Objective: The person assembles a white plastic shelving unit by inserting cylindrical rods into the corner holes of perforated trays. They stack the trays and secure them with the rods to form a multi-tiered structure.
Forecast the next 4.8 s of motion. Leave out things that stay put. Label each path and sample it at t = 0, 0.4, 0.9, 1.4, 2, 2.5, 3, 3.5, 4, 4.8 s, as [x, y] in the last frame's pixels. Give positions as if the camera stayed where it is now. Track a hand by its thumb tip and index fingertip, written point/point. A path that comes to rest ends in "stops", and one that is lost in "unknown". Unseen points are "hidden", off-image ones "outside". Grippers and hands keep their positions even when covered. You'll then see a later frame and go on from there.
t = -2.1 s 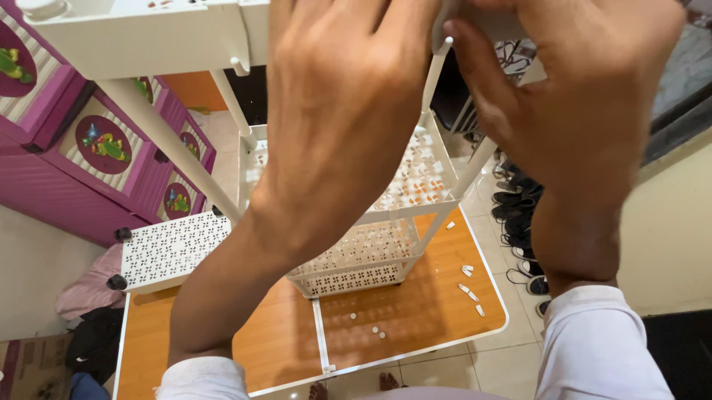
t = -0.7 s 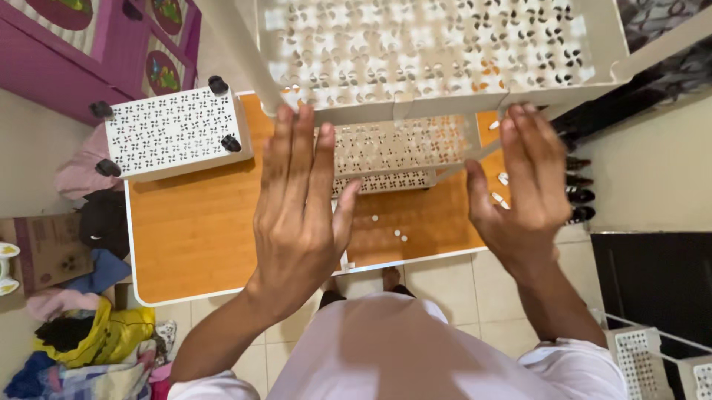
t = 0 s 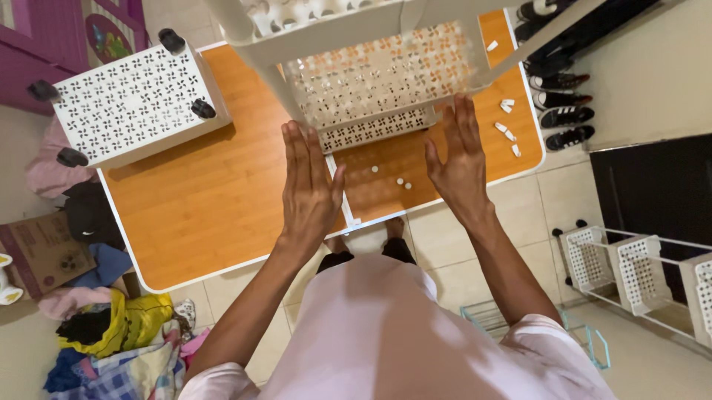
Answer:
white multi-tier shelving cart: [378, 67] [389, 73] [422, 60] [455, 24] outside outside outside outside outside outside
left hand: [342, 163]/[309, 126] [351, 162]/[322, 122] [379, 151]/[357, 108] [414, 115]/[398, 71] [429, 80]/[423, 29] [444, 56]/outside [457, 42]/outside [451, 50]/outside [404, 91]/[367, 46] [267, 157]/[210, 139]
right hand: [429, 140]/[447, 104] [446, 124]/[466, 83] [476, 100]/[496, 63] [508, 63]/[529, 22] [537, 25]/outside [556, 2]/outside outside outside [500, 62]/[530, 8] [325, 125]/[321, 80]

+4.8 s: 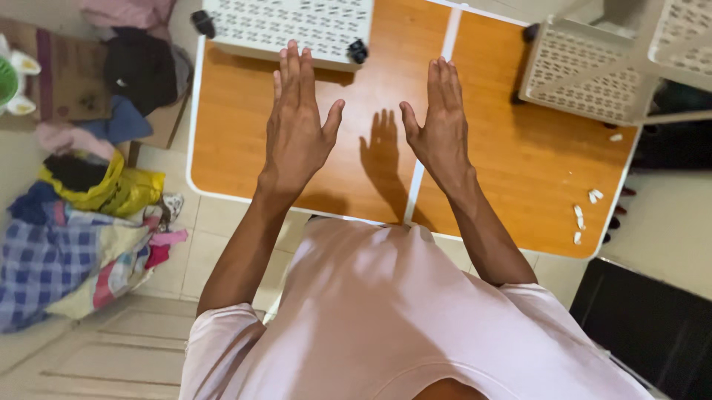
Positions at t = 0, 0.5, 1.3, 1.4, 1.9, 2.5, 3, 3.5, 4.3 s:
white perforated tray with black wheels: [289, 18] [289, 18] [289, 18] [289, 18] [302, 19] [310, 23] [331, 40] [375, 84] [365, 157]
left hand: [340, 102]/[301, 49] [287, 97]/[246, 51] [248, 79]/[221, 27] [244, 79]/[222, 26] [229, 71]/[229, 35] [236, 78]/[233, 46] [249, 87]/[248, 68] [288, 112]/[279, 97] [284, 154]/[287, 136]
right hand: [405, 106]/[434, 62] [378, 95]/[401, 55] [374, 94]/[394, 56] [373, 93]/[389, 55] [376, 95]/[381, 71] [384, 96]/[391, 77] [420, 93]/[431, 79] [495, 119]/[465, 117] [438, 170]/[447, 156]

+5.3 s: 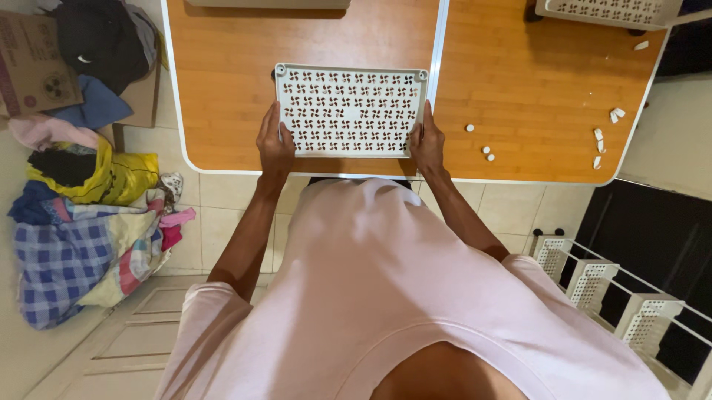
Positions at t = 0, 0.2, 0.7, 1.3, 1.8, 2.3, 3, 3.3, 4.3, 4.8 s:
white perforated tray with black wheels: [350, 112] [352, 113] [353, 111] [352, 113] [319, 99] stops
left hand: [282, 122]/[278, 101] [283, 124]/[279, 103] [287, 123]/[278, 102] [289, 120]/[276, 96] [286, 110]/[266, 83] [266, 44]/[245, 10] outside outside outside outside
right hand: [419, 125]/[430, 98] [417, 126]/[428, 99] [417, 121]/[430, 95] [413, 121]/[431, 94] [378, 102]/[389, 67] [314, 34]/[305, 7] outside outside outside [300, 17]/[288, 2]

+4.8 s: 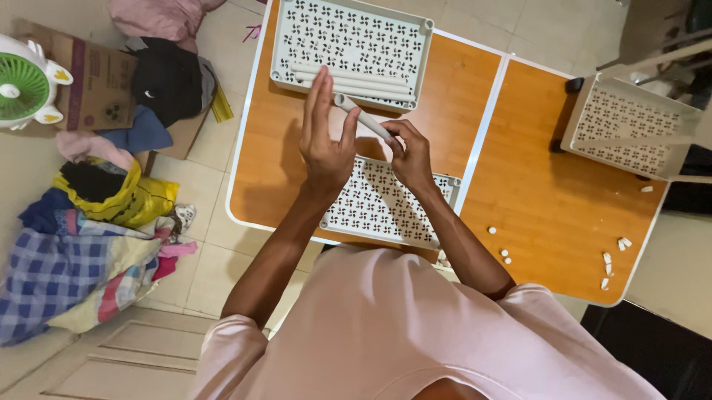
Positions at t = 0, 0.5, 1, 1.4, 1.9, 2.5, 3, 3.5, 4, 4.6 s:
white cylindrical rod: [367, 120] [397, 158] [437, 189] [441, 207] [431, 221] [430, 226] [428, 224] stops
left hand: [352, 109]/[331, 81] [397, 162]/[394, 145] [429, 196]/[436, 176] [437, 211]/[449, 194] [431, 224]/[439, 213] [430, 227]/[443, 217] [414, 223]/[421, 202] [405, 221]/[408, 209] [410, 218]/[413, 206] [407, 218]/[414, 210]
right hand: [388, 138]/[383, 126] [393, 162]/[392, 149] [419, 192]/[417, 177] [428, 210]/[423, 202] [422, 221]/[421, 209] [413, 225]/[412, 215] [413, 218]/[415, 211] [413, 215]/[416, 210] [415, 216]/[419, 207] [419, 219]/[423, 214]

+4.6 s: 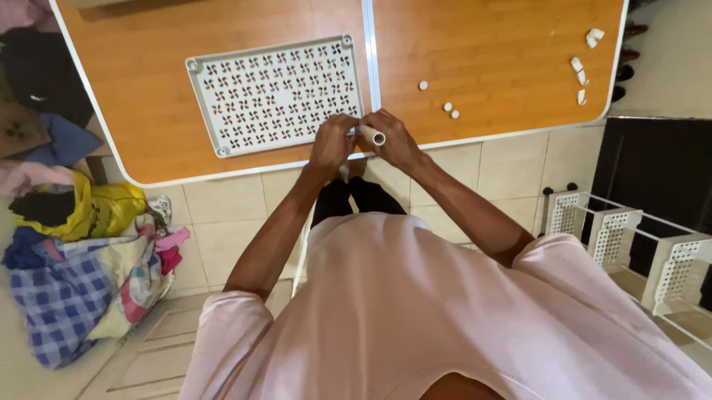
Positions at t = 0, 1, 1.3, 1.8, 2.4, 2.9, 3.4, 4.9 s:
white cylindrical rod: [368, 133] [373, 145] [373, 149] [371, 155] [372, 151] [373, 148] [458, 163] [458, 163]
left hand: [354, 138]/[357, 126] [357, 150]/[359, 136] [356, 150]/[360, 139] [358, 153]/[360, 142] [360, 151]/[361, 140] [358, 152]/[361, 139] [333, 138]/[345, 111] outside
right hand: [362, 136]/[363, 128] [370, 148]/[356, 130] [368, 148]/[360, 139] [364, 157]/[358, 139] [363, 155]/[359, 138] [369, 146]/[361, 136] [384, 140]/[373, 115] outside

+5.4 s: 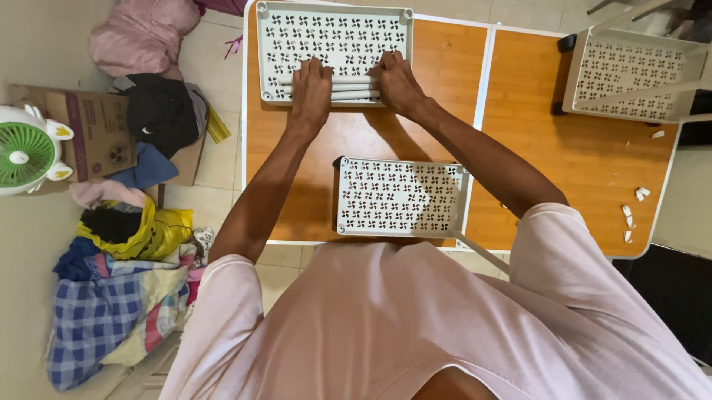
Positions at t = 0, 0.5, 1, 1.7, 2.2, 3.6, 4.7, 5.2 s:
white cylindrical rod: [343, 80] [326, 64] [351, 118] [367, 215] [369, 215] [341, 243] [341, 235] [342, 230]
left hand: [321, 87]/[327, 72] [335, 95]/[335, 80] [360, 140]/[350, 121] [364, 232]/[351, 193] [343, 241]/[343, 217] [332, 235]/[332, 227] [338, 232]/[338, 225] [336, 231]/[336, 223]
right hand: [378, 84]/[370, 74] [373, 96]/[369, 85] [355, 144]/[349, 134] [364, 228]/[348, 220] [346, 234]/[340, 226] [343, 242]/[334, 235] [341, 241]/[332, 234] [340, 233]/[334, 227]

